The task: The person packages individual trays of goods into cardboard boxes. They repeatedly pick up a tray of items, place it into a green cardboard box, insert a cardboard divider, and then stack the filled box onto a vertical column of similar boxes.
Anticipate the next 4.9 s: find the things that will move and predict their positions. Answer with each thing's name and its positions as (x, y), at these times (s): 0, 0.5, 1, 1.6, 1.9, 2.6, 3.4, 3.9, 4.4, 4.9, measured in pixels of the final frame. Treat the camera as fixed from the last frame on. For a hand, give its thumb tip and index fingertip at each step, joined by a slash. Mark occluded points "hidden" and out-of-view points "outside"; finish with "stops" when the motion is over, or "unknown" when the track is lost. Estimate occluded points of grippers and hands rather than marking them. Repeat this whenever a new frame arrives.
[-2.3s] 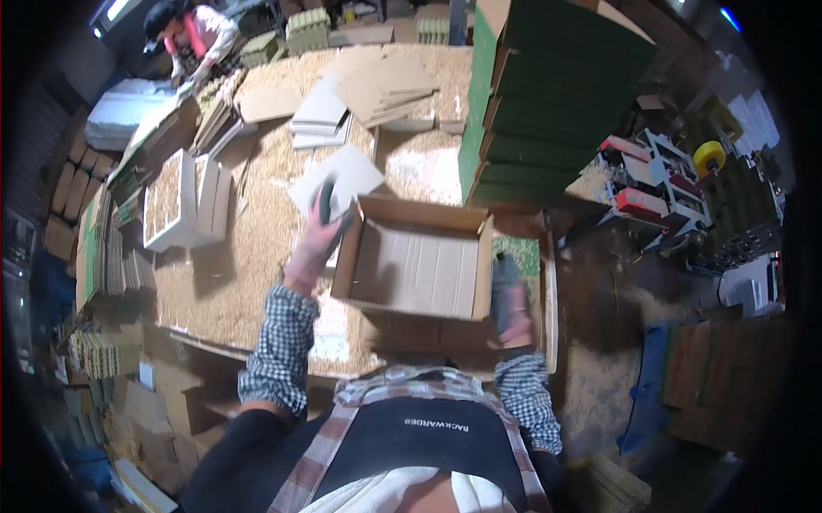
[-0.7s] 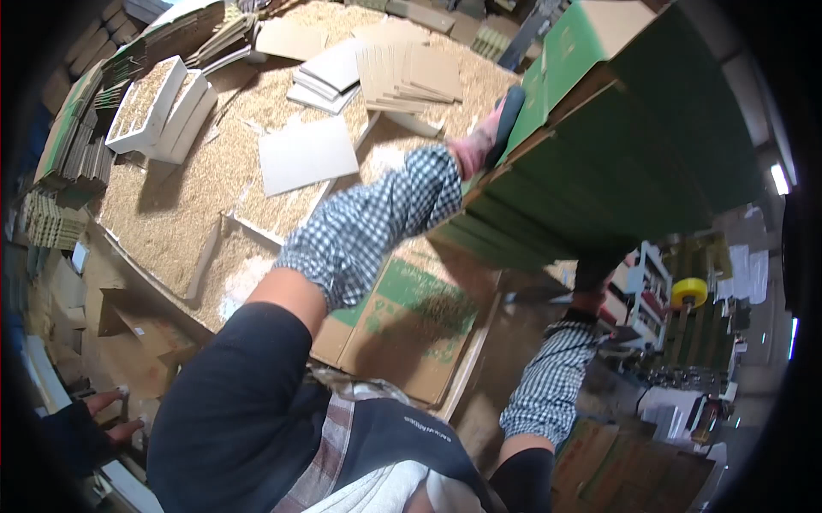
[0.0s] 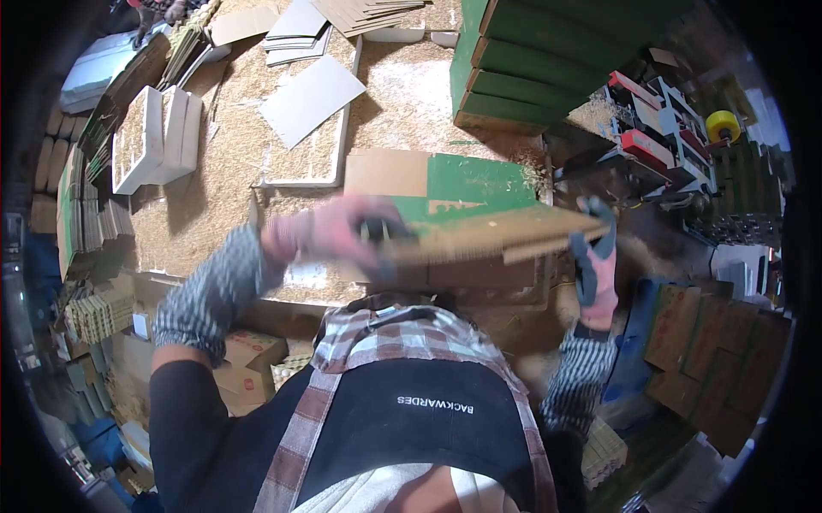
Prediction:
green cardboard box: (469, 244) (449, 215) (389, 229) (320, 222) (448, 219) (392, 221) (397, 263) (397, 263) (420, 200) (410, 192)
white foam tray filled with husks: (295, 218) (295, 218) (295, 218) (295, 218) (255, 211) (229, 237) (398, 178) (412, 195) stops
cardboard divider sheet: (312, 100) (312, 100) (312, 100) (312, 100) (312, 100) (312, 100) (312, 100) (312, 100) (303, 93) (369, 86)
left hand: (388, 256)/(407, 229) (371, 258)/(399, 194) (437, 229)/(458, 201) (355, 270)/(356, 247) (271, 200)/(247, 192) (195, 275)/(197, 254) (322, 174)/(322, 136) (348, 204)/(339, 175) (310, 128)/(303, 110) (387, 142)/(390, 87)
right hand: (585, 233)/(599, 201) (499, 198)/(522, 158) (503, 282)/(525, 246) (491, 229)/(517, 185) (548, 215)/(567, 188) (501, 220)/(498, 165) (493, 224)/(502, 189) (495, 212)/(498, 174) (503, 226)/(511, 197) (493, 208)/(502, 181)

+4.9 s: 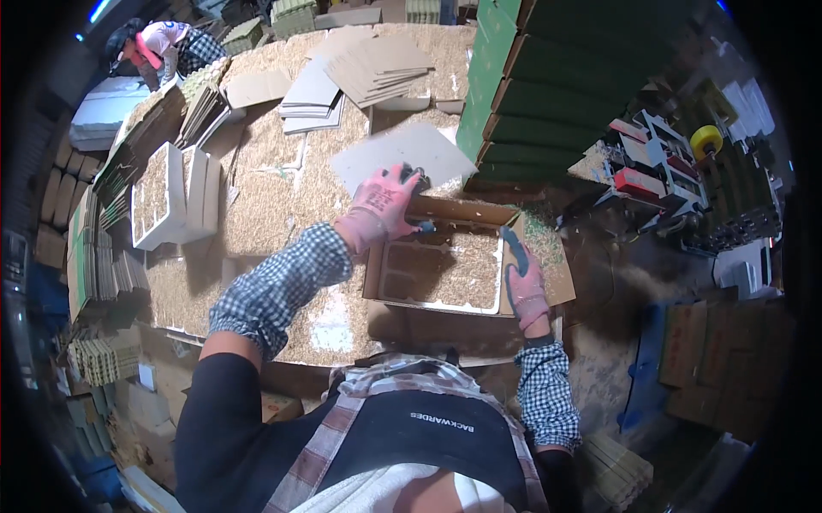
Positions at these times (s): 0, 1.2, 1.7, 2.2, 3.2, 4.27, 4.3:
green cardboard box: (443, 260) (409, 191) outside hidden hidden hidden hidden
green cardboard box: (546, 256) (546, 256) (546, 256) (546, 256) (309, 319) (294, 313) (291, 333)
stack of flattened green boxes: (462, 321) (462, 321) (462, 321) (462, 321) (319, 324) (258, 302) (258, 302)
cardboard divider sheet: (402, 160) (405, 220) hidden hidden hidden hidden hidden
left hand: (420, 215)/(422, 162) (351, 225)/(343, 201) outside (406, 187)/(393, 163) (254, 351)/(243, 335) (260, 375)/(276, 350) (250, 385)/(268, 360)
right hand: (513, 268)/(520, 242) (490, 205)/(488, 172) (646, 53)/(643, 44) (560, 252)/(565, 235) (442, 301)/(468, 283) (418, 321)/(434, 282) (397, 323)/(427, 279)

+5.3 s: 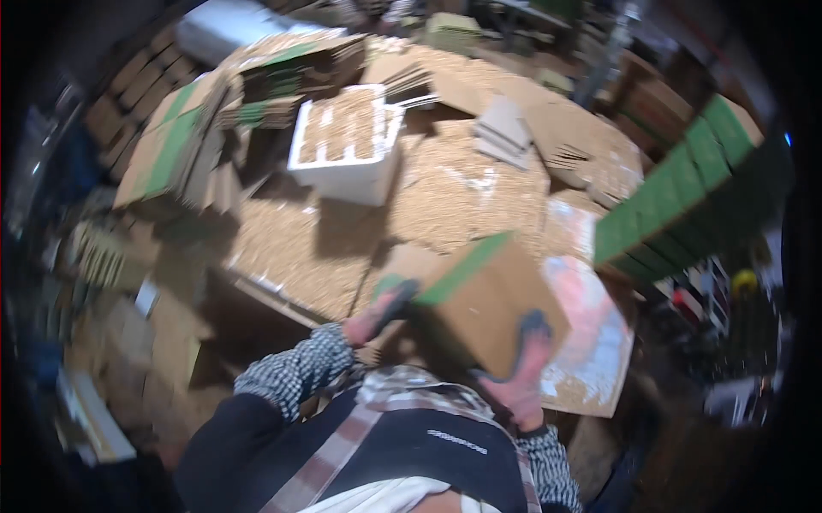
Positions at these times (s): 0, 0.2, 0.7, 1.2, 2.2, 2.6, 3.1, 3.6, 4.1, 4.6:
green cardboard box: (485, 305) (439, 281) (418, 317) (426, 323) (456, 342) (456, 342) (454, 294) (455, 303) stops
white foam tray filled with husks: (339, 128) (339, 128) (339, 128) (376, 148) (481, 262) (475, 295) (459, 312) stops
cardboard divider sheet: hidden hidden (375, 72) (375, 72) (375, 72) (375, 72) (376, 72) (375, 72) (515, 156) (476, 187)
cardboard divider sheet: hidden hidden hidden hidden hidden hidden hidden hidden (519, 183) (465, 175)
left hand: (401, 290)/(404, 269) (465, 311)/(489, 276) (381, 320)/(367, 282) (389, 312)/(379, 275) (405, 275)/(407, 244) (413, 269)/(420, 227) (375, 95)/(372, 97) (376, 92)/(374, 96) (452, 148)/(463, 132) (401, 147)/(390, 126)
right hand: (470, 372)/(517, 318) (485, 364)/(507, 338) (419, 208)/(450, 168) (419, 166)/(419, 152) (544, 264)/(537, 249) (522, 298)/(530, 280) (491, 327)/(514, 310) (495, 344)/(519, 313) (532, 294)/(597, 265) (534, 200)/(531, 192)

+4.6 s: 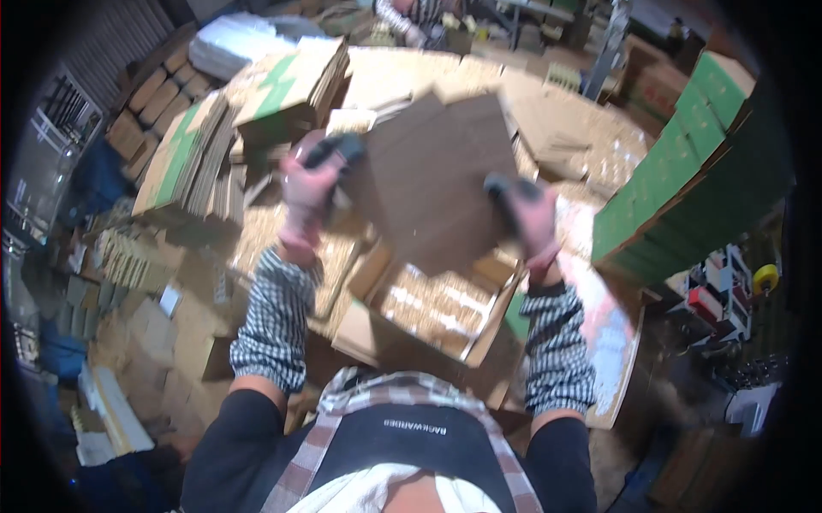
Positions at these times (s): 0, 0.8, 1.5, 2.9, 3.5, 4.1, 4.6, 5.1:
green cardboard box: (434, 301) (452, 307) (442, 278) hidden hidden hidden hidden hidden
green cardboard box: (366, 336) (366, 336) (366, 336) (366, 336) (465, 318) (397, 316) (424, 300) (421, 272)
cardboard divider sheet: (417, 180) (414, 253) (437, 284) hidden hidden hidden hidden hidden
cardboard divider sheet: (456, 173) (481, 145) (448, 182) stops
left hand: (346, 148)/(340, 131) (431, 298)/(447, 288) (391, 255)/(397, 245) (629, 175)/(653, 154) (405, 369)/(432, 338) (375, 276)/(392, 259) (400, 307)/(400, 249) (427, 355)/(459, 348)
right hand: (499, 191)/(498, 183) (519, 269)/(557, 260) (477, 304)/(493, 292) (753, 279)/(772, 277) (532, 376)/(553, 353) (544, 329)/(563, 295) (483, 289)/(512, 252) (520, 362)/(525, 340)

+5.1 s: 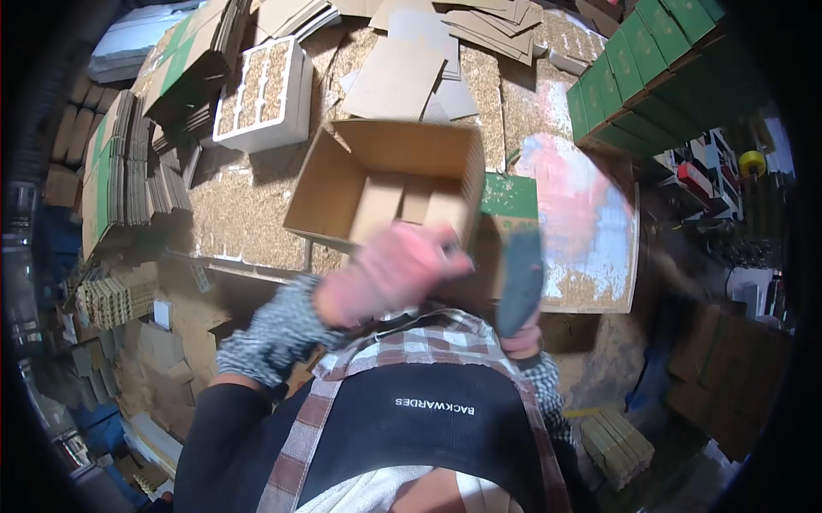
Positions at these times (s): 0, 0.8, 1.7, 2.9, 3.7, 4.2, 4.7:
green cardboard box: (392, 199) (390, 248) (408, 242) (442, 235) (473, 206) (643, 173) (622, 176)
green cardboard box: (503, 212) (503, 212) (503, 212) (503, 212) (503, 212) (503, 212) (467, 230)
white foam tray filled with husks: (482, 103) (461, 140) (546, 133) hidden hidden hidden hidden
cardboard divider sheet: (392, 81) (392, 81) (392, 81) (466, 160) (452, 217) (622, 176) (628, 180)
left hand: (424, 285)/(458, 267) (314, 234)/(301, 197) (353, 204)/(352, 182) (411, 216)/(426, 208) (392, 201)/(385, 186) (589, 164)/(581, 163) (415, 296)/(407, 243)
right hand: (529, 267)/(526, 240) (497, 168)/(506, 167) (614, 169)/(599, 155) (530, 187)/(538, 167) (501, 224)/(511, 192) (562, 302)/(575, 303) (513, 292)/(517, 276)

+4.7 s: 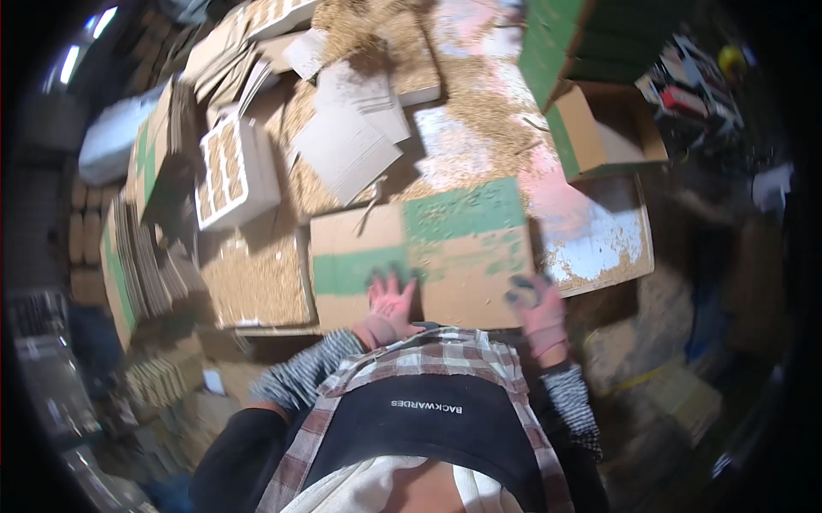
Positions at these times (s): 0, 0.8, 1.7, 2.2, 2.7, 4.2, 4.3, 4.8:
green cardboard box: (421, 259) (381, 266) (314, 293) (327, 299) (336, 278) (393, 279) (383, 290) (400, 274)
white foam tray filled with husks: (226, 173) (226, 173) (226, 173) (242, 156) (289, 146) (392, 257) stops
handful of rice husks: hidden hidden hidden hidden hidden (522, 139) (500, 124) (410, 204)
left hand: (425, 320)/(406, 270) (332, 329)/(348, 295) (386, 329)/(396, 309) (318, 294)/(298, 265) (323, 248)/(316, 230) (310, 278)/(300, 261) (320, 281)/(311, 268) (334, 270)/(313, 255)
right hand: (523, 297)/(525, 279) (417, 211)/(416, 164) (425, 263)/(436, 213) (281, 184)/(279, 176) (346, 109)/(348, 116) (520, 203)/(558, 169) (489, 139)/(516, 93) (431, 217)/(406, 199)

